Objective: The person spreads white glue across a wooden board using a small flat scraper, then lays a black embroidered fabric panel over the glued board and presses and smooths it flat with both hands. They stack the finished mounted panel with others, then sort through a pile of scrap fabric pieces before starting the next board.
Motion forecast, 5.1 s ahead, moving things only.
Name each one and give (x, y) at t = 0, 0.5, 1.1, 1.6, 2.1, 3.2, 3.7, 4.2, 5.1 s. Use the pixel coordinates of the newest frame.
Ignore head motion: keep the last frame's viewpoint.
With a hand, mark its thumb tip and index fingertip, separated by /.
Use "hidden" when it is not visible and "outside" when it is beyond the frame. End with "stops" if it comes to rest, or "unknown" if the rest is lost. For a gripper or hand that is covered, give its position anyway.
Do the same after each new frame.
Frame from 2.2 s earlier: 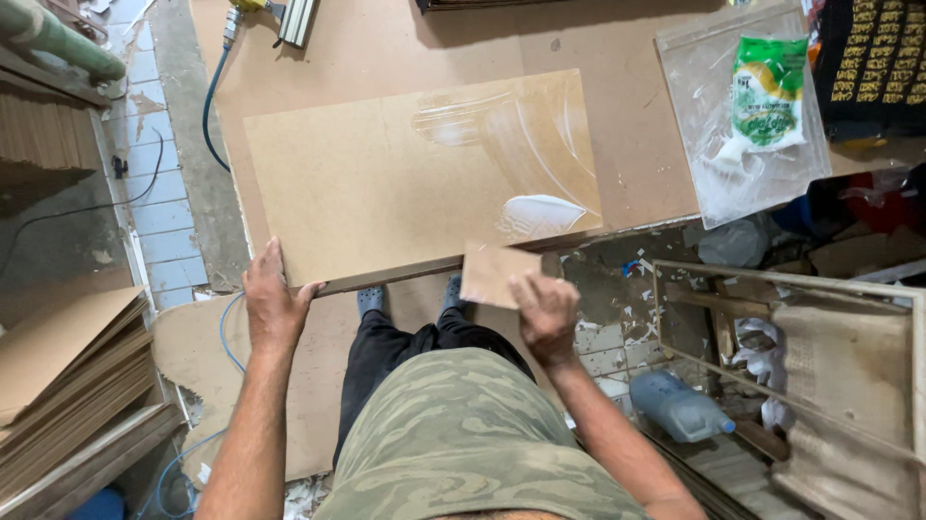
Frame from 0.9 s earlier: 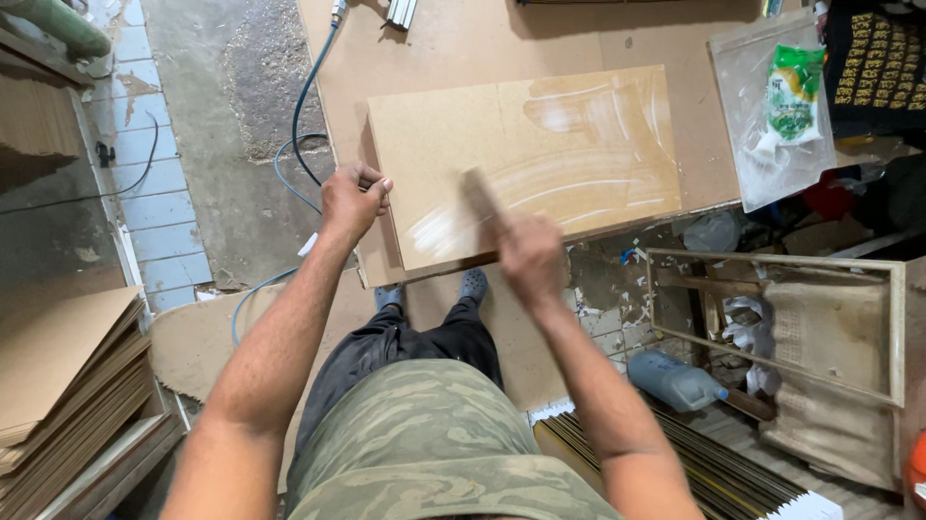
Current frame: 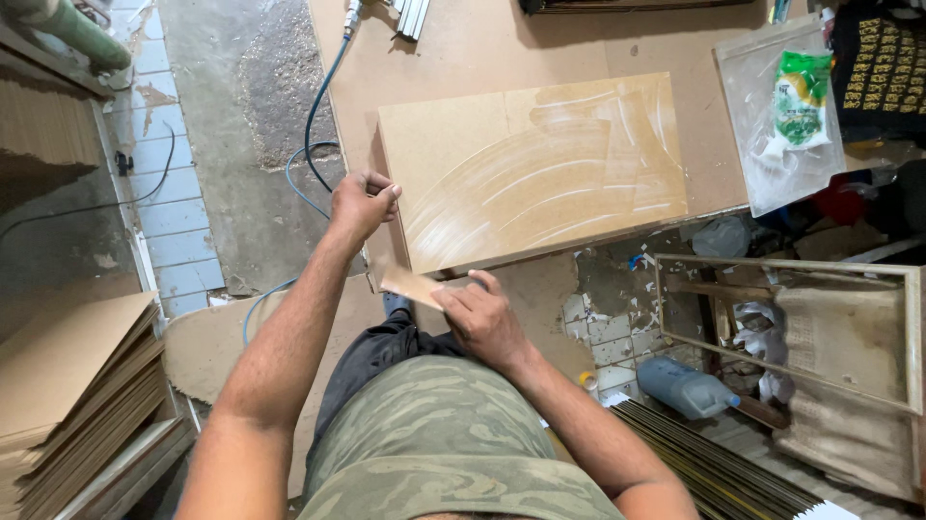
rectangular wooden board: (532, 169) (539, 168) (592, 150) (619, 97) (613, 124) (597, 118) (646, 191) (617, 183) (534, 170)
small flat glue scraper: (412, 286) (603, 255) (774, 244) (778, 232) (615, 224) (533, 263) (685, 294) (717, 213) (652, 191)
left hand: (398, 187)/(393, 188) (405, 171)/(395, 174) (514, 165)/(488, 145) (613, 274)/(608, 276) (549, 202)/(552, 158) (510, 188)/(540, 165) (621, 280)/(639, 241) (535, 273)/(505, 213) (455, 272)/(422, 234)
right hand: (452, 310)/(442, 297) (626, 281)/(621, 276) (813, 275)/(802, 272) (824, 260)/(816, 254) (664, 262)/(663, 236) (583, 294)/(578, 275) (717, 316)/(707, 308) (772, 231)/(759, 224) (702, 213)/(704, 196)

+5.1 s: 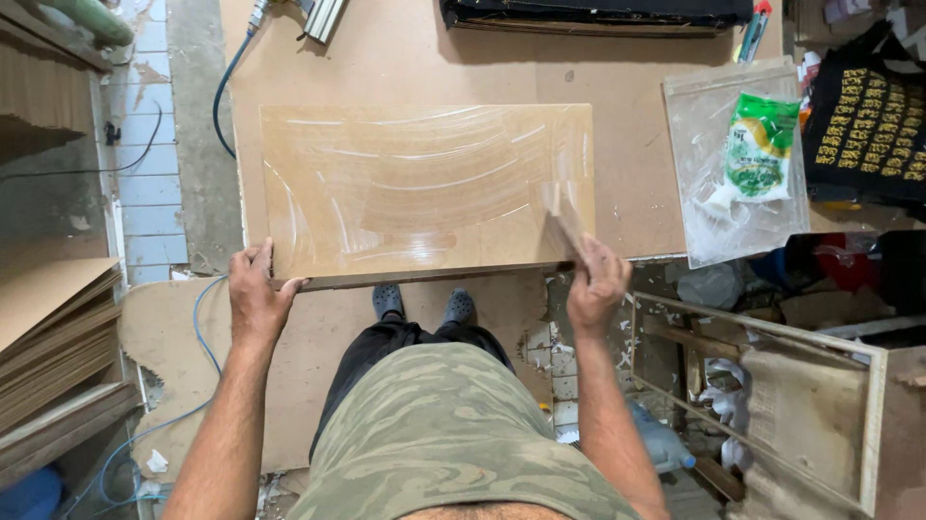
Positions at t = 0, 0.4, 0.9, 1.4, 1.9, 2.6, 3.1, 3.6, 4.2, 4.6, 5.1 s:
rectangular wooden board: (430, 189) (422, 192) (414, 192) (414, 191) (430, 191) (435, 192) (485, 182) stops
small flat glue scraper: (567, 227) (574, 237) (550, 214) (595, 255) (658, 218) stops
black fabric panel with gold embroidery: (871, 127) (871, 127) (871, 127) (871, 127) (871, 127) (871, 127) (871, 127) (912, 140) outside (857, 277) (837, 324)
left hand: (306, 284)/(267, 240) (300, 285)/(266, 239) (293, 286)/(260, 240) (296, 285)/(263, 243) (306, 280)/(278, 247) (306, 280)/(283, 272) unknown
right hand: (582, 258)/(584, 240) (575, 276)/(580, 257) (523, 239)/(525, 231) (585, 272)/(584, 271) (623, 242)/(634, 242) (591, 260)/(611, 252) (827, 204)/(840, 194) (877, 159)/(874, 157) outside (921, 310)/outside outside

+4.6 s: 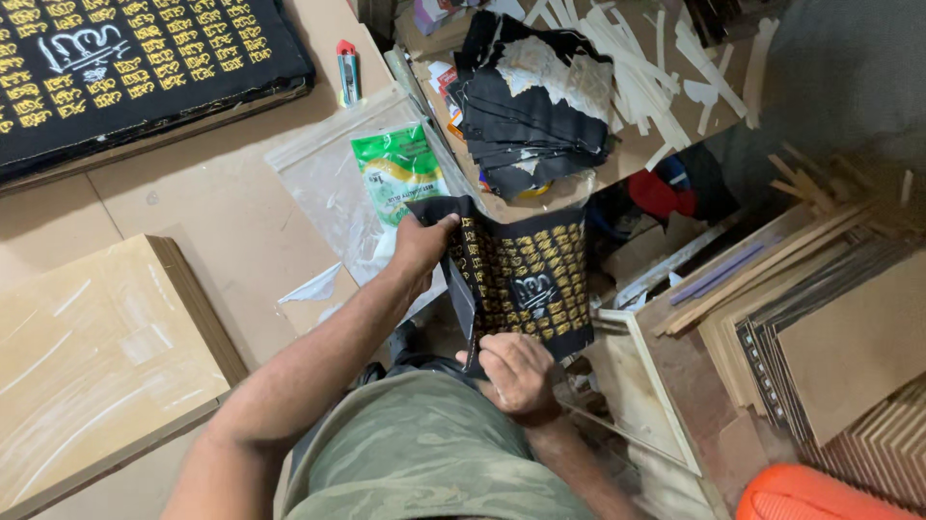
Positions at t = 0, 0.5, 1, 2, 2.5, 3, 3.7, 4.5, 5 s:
black fabric panel with gold embroidery: (521, 282) (440, 379) (66, 436) (42, 494) (61, 396) (70, 389) (58, 390) (56, 398) (74, 381)
left hand: (464, 210)/(463, 208) (389, 519)/(409, 479) outside outside outside outside outside outside outside
right hand: (459, 362)/(480, 356) (424, 432)/(457, 391) (349, 470)/(354, 451) (151, 429)/(168, 414) (62, 261)/(73, 254) (69, 251)/(72, 239) (58, 244)/(74, 227) (162, 303)/(171, 314) (179, 309)/(171, 316)

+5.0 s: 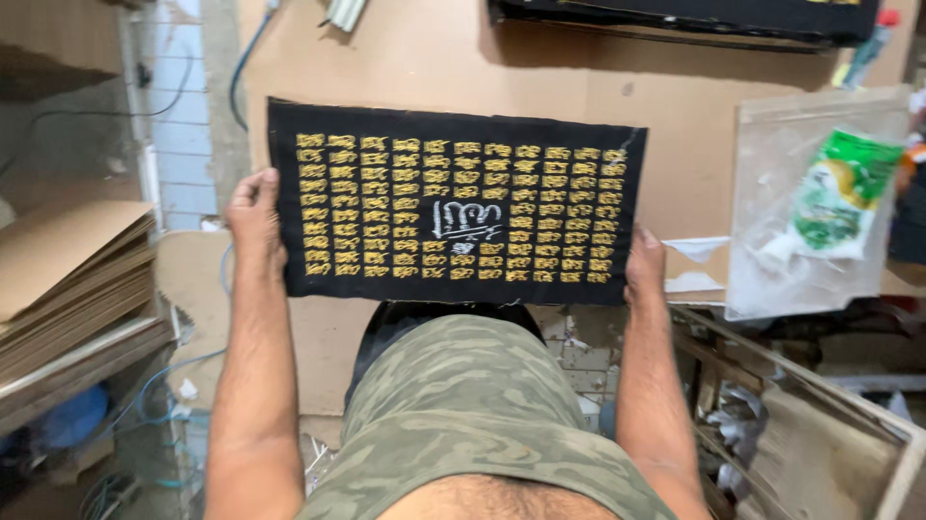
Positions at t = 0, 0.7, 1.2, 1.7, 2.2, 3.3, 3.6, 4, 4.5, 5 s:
left hand: (270, 158)/(270, 160) (361, 168)/(301, 115) (368, 174)/(296, 110) (362, 185)/(292, 135) (357, 231)/(293, 171) (369, 175)/(305, 120) (372, 214)/(307, 167) (369, 239)/(302, 184) (370, 232)/(304, 181) (367, 230)/(302, 180)
right hand: (634, 217)/(615, 216) (582, 183)/(631, 137) (571, 192)/(632, 134) (567, 208)/(625, 158) (564, 245)/(622, 191) (585, 176)/(657, 133) (572, 228)/(632, 186) (553, 258)/(613, 211) (517, 261)/(560, 205) (538, 303)/(507, 291)

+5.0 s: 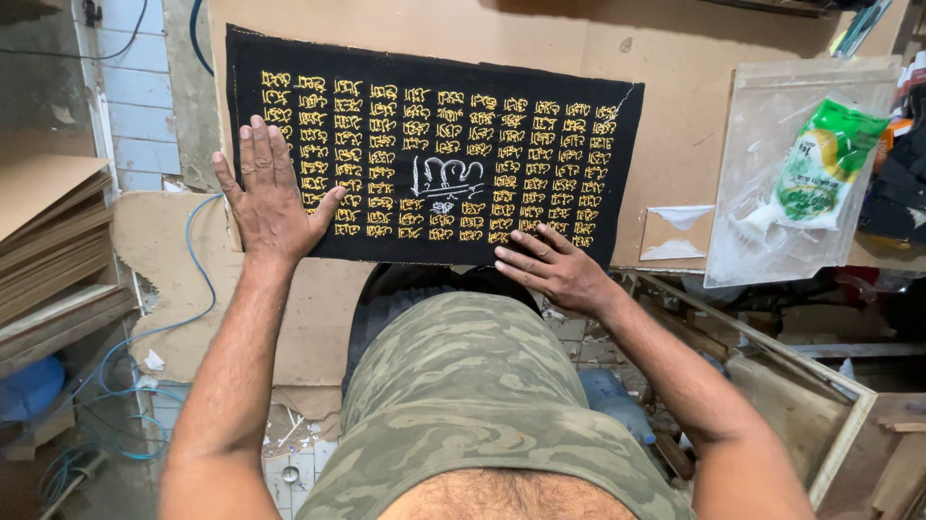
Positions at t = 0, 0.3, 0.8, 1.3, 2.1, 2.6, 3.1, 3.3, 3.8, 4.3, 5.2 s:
black fabric panel with gold embroidery: (437, 159) (430, 158) (437, 164) (434, 158) (411, 149) (373, 155) (400, 149) (411, 152) (424, 160) (432, 159) (457, 162)
left hand: (343, 189)/(265, 126) (458, 210)/(419, 147) (519, 270)/(498, 179) (561, 227)/(546, 163) (268, 163)/(208, 124) (218, 153)/(234, 161) (244, 158)/(244, 160) (244, 158)/(246, 162) (244, 158)/(249, 166) (249, 167)/(222, 154) (449, 184)/(404, 121)
right hand: (531, 277)/(499, 263) (494, 239)/(520, 181) (553, 192)/(632, 149) (564, 223)/(623, 172) (530, 196)/(594, 149) (239, 215)/(229, 119) (243, 142)/(276, 42) (498, 91)/(588, 42) (310, 226)/(338, 138) (562, 206)/(640, 179) (585, 111)/(674, 67)

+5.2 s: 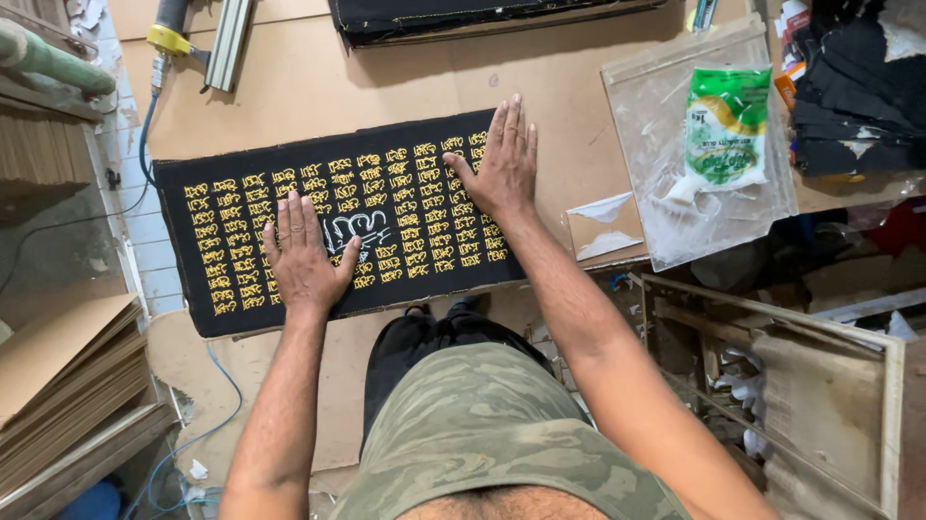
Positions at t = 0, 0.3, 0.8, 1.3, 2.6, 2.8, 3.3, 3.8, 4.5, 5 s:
small flat glue scraper: (605, 225) (605, 225) (605, 225) (605, 225) (611, 253) (612, 279) (733, 301) (713, 343) (756, 275) (684, 207)
black fabric panel with gold embroidery: (347, 218) (343, 220) (344, 219) (350, 234) (363, 268) (358, 264) outside outside outside outside
left hand: (356, 239)/(300, 197) (356, 236)/(301, 196) (398, 302)/(368, 245) (390, 315)/(381, 272) (374, 345)/(364, 330) (376, 349)/(358, 332) (465, 54)/(441, 45) outside (500, 23)/(504, 39) (356, 228)/(357, 228)
right hand: (437, 147)/(507, 90) (479, 240)/(541, 190) (467, 279)/(496, 228) (513, 297)/(500, 278) (608, 261)/(599, 255) (616, 291)/(607, 279) (727, 324)/(729, 305) (710, 353)/(707, 342) (739, 300)/(753, 287) (705, 236)/(702, 209)

